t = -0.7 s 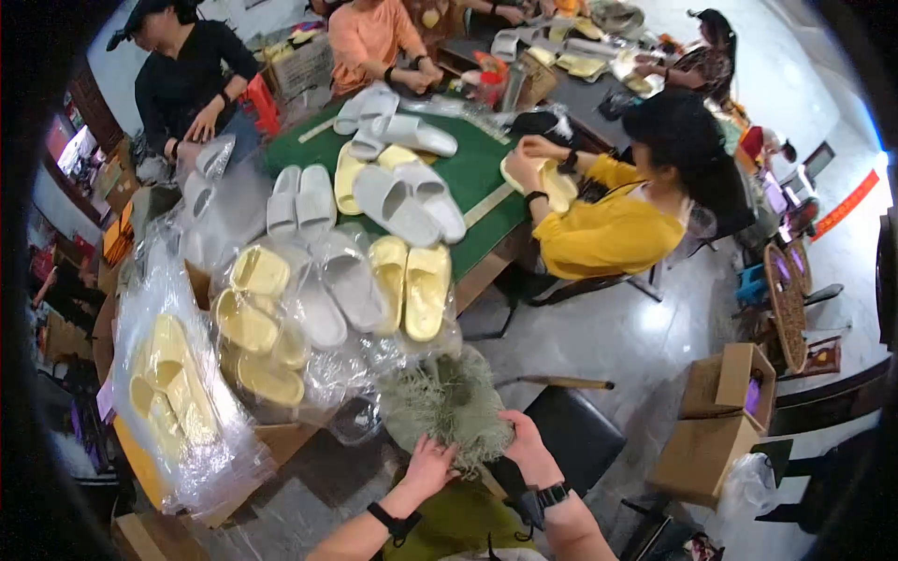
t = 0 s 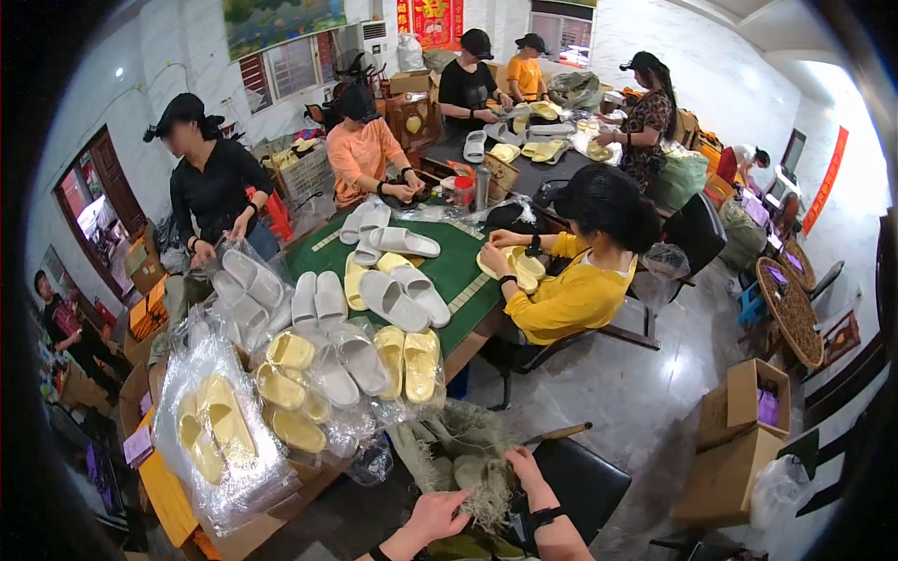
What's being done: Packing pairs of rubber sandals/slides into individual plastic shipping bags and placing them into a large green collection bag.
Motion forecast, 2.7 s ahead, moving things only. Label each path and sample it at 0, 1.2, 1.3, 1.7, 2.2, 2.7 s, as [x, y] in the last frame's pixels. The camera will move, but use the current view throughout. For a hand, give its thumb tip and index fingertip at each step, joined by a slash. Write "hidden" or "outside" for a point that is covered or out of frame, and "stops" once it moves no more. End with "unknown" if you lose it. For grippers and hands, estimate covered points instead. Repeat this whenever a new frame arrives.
large green woven sack: [456, 456] [447, 467] [456, 464] [465, 466] [481, 448] [495, 464]
left hand: [467, 514]/[471, 495] [456, 525]/[444, 502] [458, 524]/[443, 499] [442, 542]/[443, 524] [447, 522]/[453, 503] [471, 555]/[476, 544]
right hand: [503, 450]/[510, 447] [504, 439]/[497, 443] [507, 437]/[501, 442] [545, 448]/[549, 442] [558, 422]/[556, 412] [600, 414]/[590, 423]

